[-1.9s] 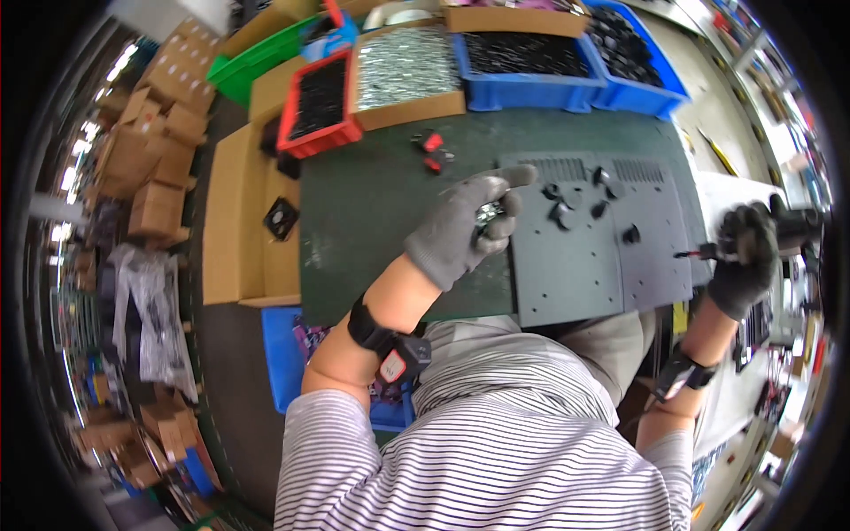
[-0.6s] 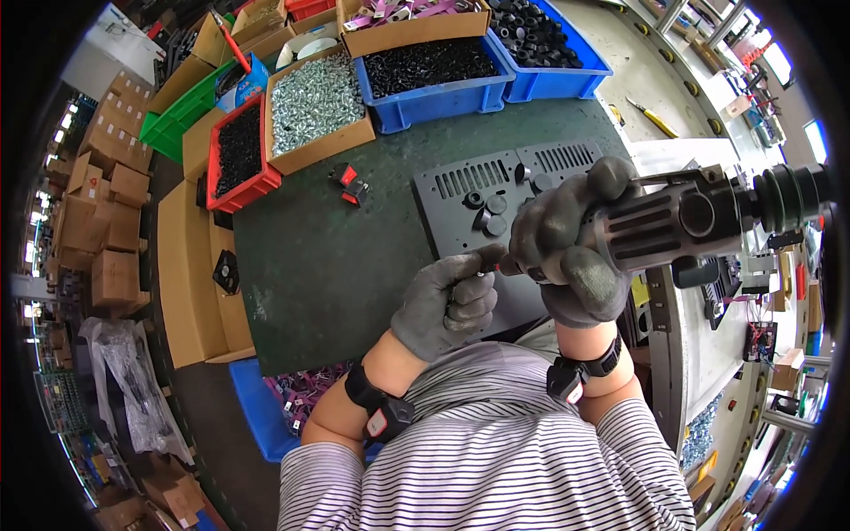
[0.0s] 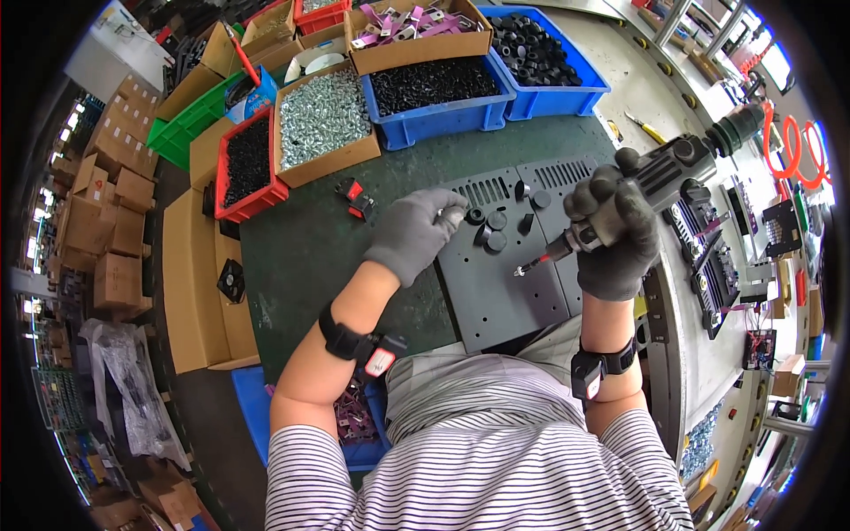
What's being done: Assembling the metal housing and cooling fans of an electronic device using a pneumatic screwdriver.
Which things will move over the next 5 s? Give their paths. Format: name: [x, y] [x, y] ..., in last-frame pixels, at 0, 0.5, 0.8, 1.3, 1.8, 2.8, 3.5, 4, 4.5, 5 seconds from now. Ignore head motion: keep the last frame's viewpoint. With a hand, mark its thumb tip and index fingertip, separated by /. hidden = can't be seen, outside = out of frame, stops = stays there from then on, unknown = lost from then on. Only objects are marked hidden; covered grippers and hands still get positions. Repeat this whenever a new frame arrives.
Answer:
pneumatic screwdriver: [644, 189] [556, 103] [505, 81] [453, 95] [520, 83] [708, 234] [669, 147] [578, 92] [534, 94] [633, 130]
handful of silver screws: hidden hidden hidden hidden [393, 218] [506, 282] hidden hidden hidden [454, 180]
black rubber foot: [474, 216] [446, 204] [426, 204] [431, 204] [439, 201] stops
black rubber foot: [521, 191] [521, 191] [521, 191] [521, 191] [521, 191] [521, 191] [502, 189] [514, 182] [508, 178] [526, 183]
left hand: [465, 216]/[463, 202] [455, 213]/[453, 193] [436, 212]/[431, 196] [439, 211]/[432, 198] [403, 190]/[414, 185] [521, 240]/[542, 238] [486, 195]/[484, 182] [506, 198]/[503, 186] [505, 192]/[498, 180] [466, 163]/[477, 166]
right hand: [629, 194]/[617, 148] [510, 128]/[511, 92] [458, 112]/[463, 83] [412, 144]/[415, 127] [459, 130]/[459, 84] [674, 255]/[682, 188] [641, 154]/[630, 126] [531, 113]/[541, 89] [499, 130]/[504, 110] [574, 150]/[584, 105]

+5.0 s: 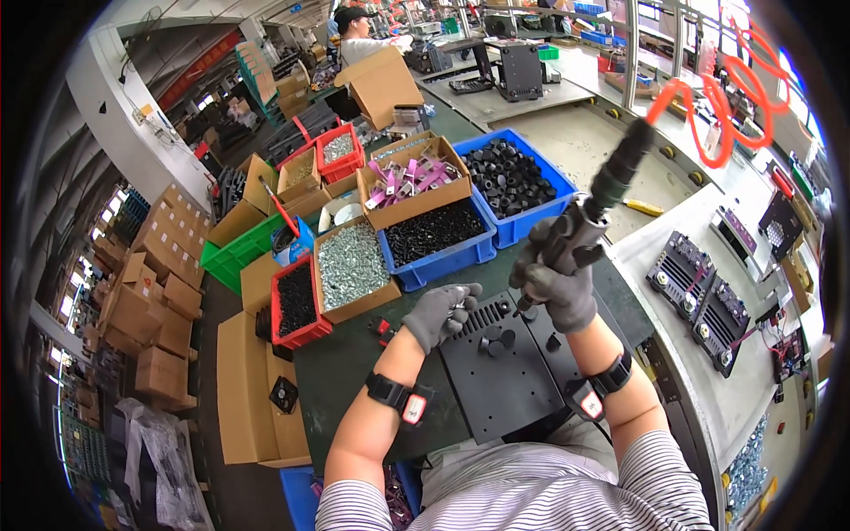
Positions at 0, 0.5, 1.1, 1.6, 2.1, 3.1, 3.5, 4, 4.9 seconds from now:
pneumatic screwdriver: [574, 236] [630, 289] [638, 305] [657, 267] [610, 224] [532, 203] [629, 235] [651, 289] [650, 303]
handful of silver screws: [460, 305] [484, 364] [507, 377] hidden hidden hidden [473, 284] [501, 365] hidden
black rubber foot: [529, 315] [529, 315] [529, 315] [531, 309] [517, 294] [525, 288] stops
left hand: [466, 291]/[477, 291] [496, 332]/[512, 330] [521, 342]/[541, 359] [538, 318]/[528, 312] [518, 298]/[512, 288] [525, 295]/[512, 288] [478, 265]/[487, 265] [505, 334]/[523, 328] [538, 343]/[534, 386]
right hand: [527, 272]/[534, 229] [588, 318]/[594, 262] [610, 331]/[615, 282] [646, 273]/[640, 241] [578, 243]/[583, 219] [512, 240]/[514, 217] [590, 264]/[591, 225] [619, 317]/[618, 266] [649, 316]/[634, 272]

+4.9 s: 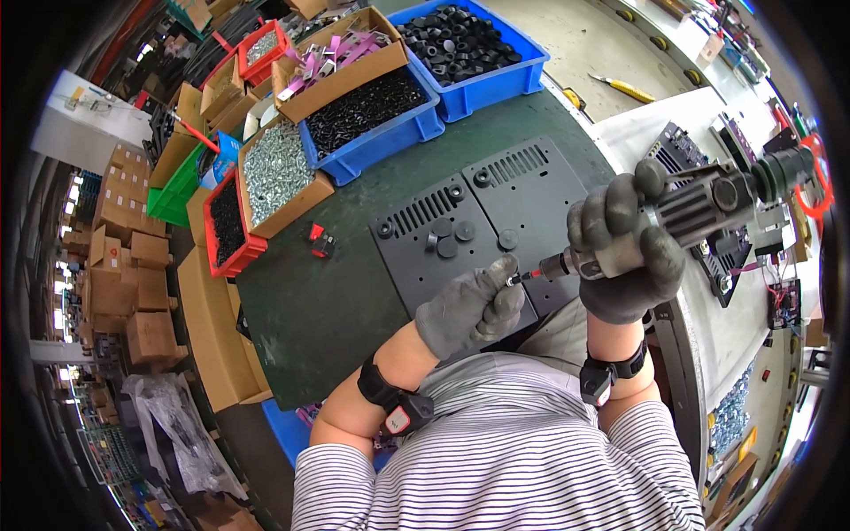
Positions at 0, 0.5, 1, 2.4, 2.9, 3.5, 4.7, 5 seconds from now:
pneumatic screwdriver: [664, 220] [682, 191] [651, 93] [675, 142] [690, 231] [671, 264] [718, 258] [723, 260]
handful of silver screws: hidden hidden hidden hidden [468, 279] [482, 311] hidden hidden
black rubber foot: [507, 240] [502, 217] [535, 158] [550, 153] stops
black rubber foot: [465, 231] [465, 231] [465, 231] [465, 231] [465, 231] [465, 231] [524, 236] [537, 238]
left hand: [502, 250]/[498, 306] [506, 216]/[495, 208] [530, 168]/[522, 155] [504, 118]/[512, 120] [474, 247]/[499, 234] [496, 271]/[524, 276] [509, 239]/[501, 234] [539, 237]/[529, 224]
right hand: [662, 241]/[641, 168] [668, 193]/[653, 149] [611, 103]/[611, 85] [628, 178]/[630, 125] [653, 263]/[651, 192] [631, 286]/[649, 200] [705, 268]/[707, 203] [710, 272]/[708, 208]

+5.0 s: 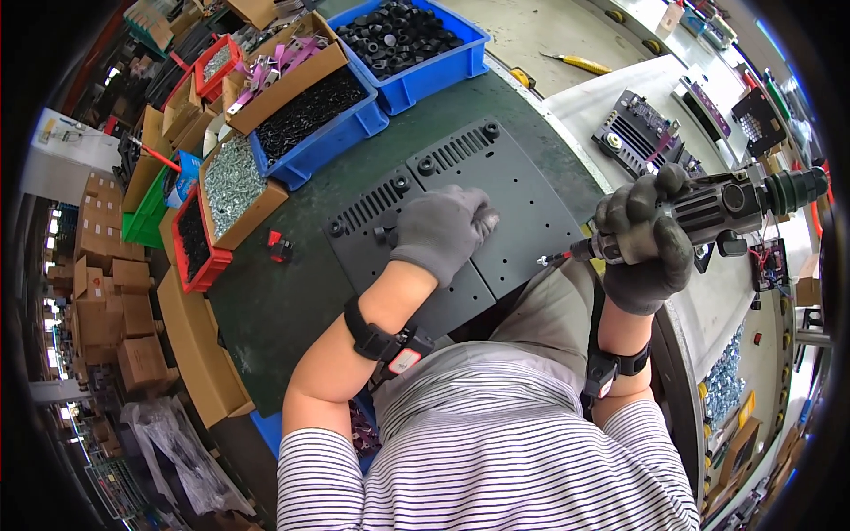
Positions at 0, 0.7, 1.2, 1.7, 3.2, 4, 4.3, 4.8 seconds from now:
pneumatic screwdriver: [684, 218] [661, 173] [642, 161] [653, 199] [650, 234] [649, 247] [646, 245] [634, 232]
handful of silver screws: hidden hidden [492, 229] [434, 282] hidden hidden hidden hidden
black rubber foot: [486, 219] [570, 236] [567, 233] [567, 233] [567, 233] [567, 233] hidden hidden
black rubber foot: [399, 236] [399, 236] [399, 236] [399, 236] [465, 269] hidden hidden hidden
left hand: [488, 218]/[479, 206] [567, 244]/[566, 226] [516, 205]/[518, 196] [437, 243]/[462, 232] [464, 259]/[453, 233] [497, 289]/[498, 269] [490, 285]/[496, 261] [485, 282]/[479, 265]
right hand: [669, 231]/[661, 163] [610, 191]/[618, 147] [587, 193]/[591, 159] [614, 222]/[611, 136] [638, 256]/[632, 173] [645, 270]/[641, 179] [637, 260]/[637, 171] [627, 254]/[616, 177]

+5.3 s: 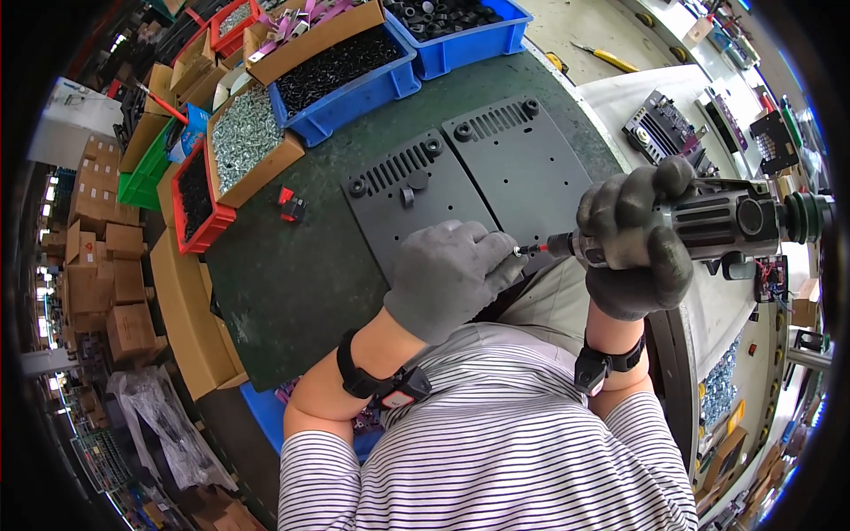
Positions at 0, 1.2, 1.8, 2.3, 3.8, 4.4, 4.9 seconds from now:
pneumatic screwdriver: [677, 228] [617, 195] [642, 164] [652, 168] [658, 230] [592, 210] [589, 202]
black rubber foot: [408, 196] [408, 196] [408, 196] [408, 196] hidden [501, 275] [500, 274]
left hand: [522, 263]/[509, 247] [524, 267]/[514, 253] [459, 195]/[479, 192] [445, 216]/[463, 204] [480, 279]/[479, 253] [501, 284]/[491, 265] [439, 221]/[457, 215]
right hand: [667, 248]/[667, 167] [537, 237]/[555, 194] [584, 215]/[578, 138] [619, 205]/[610, 104] [629, 254]/[627, 176] [509, 254]/[515, 218] [511, 256]/[514, 193]

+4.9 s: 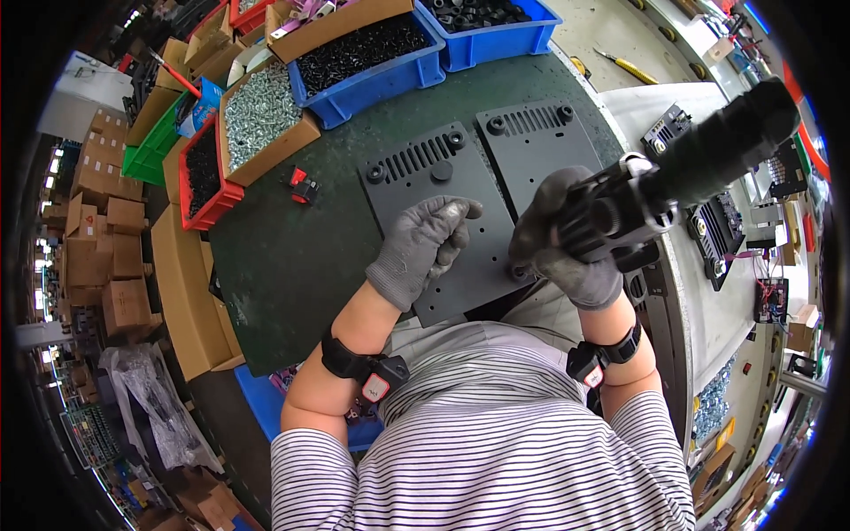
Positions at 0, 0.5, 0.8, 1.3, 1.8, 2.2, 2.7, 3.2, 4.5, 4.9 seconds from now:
pneumatic screwdriver: [615, 210] [660, 181] [634, 195] [673, 229] [664, 225] [619, 234] [499, 241] [446, 249] [464, 262] [470, 250]
handful of silver screws: hidden [428, 259] hidden hidden hidden hidden hidden hidden [259, 121] hidden
black rubber foot: [441, 171] [441, 171] [441, 171] [441, 171] [442, 178] [416, 256] [425, 312] hidden [435, 312] [435, 312]
left hand: [458, 214]/[476, 211] [439, 221]/[460, 239] [435, 219]/[448, 267] [469, 219]/[473, 271] [448, 194]/[444, 186] [424, 263]/[409, 242] [446, 319]/[432, 298] [444, 316]/[426, 292] [260, 81]/[270, 83] [229, 113]/[238, 99]
right hand: [535, 256]/[542, 194] [616, 221]/[607, 113] [569, 245]/[567, 128] [629, 268]/[629, 179] [640, 254]/[626, 184] [565, 284]/[563, 192] [425, 306]/[429, 252] [398, 311]/[385, 276] [455, 295]/[451, 261] [461, 284]/[452, 246]

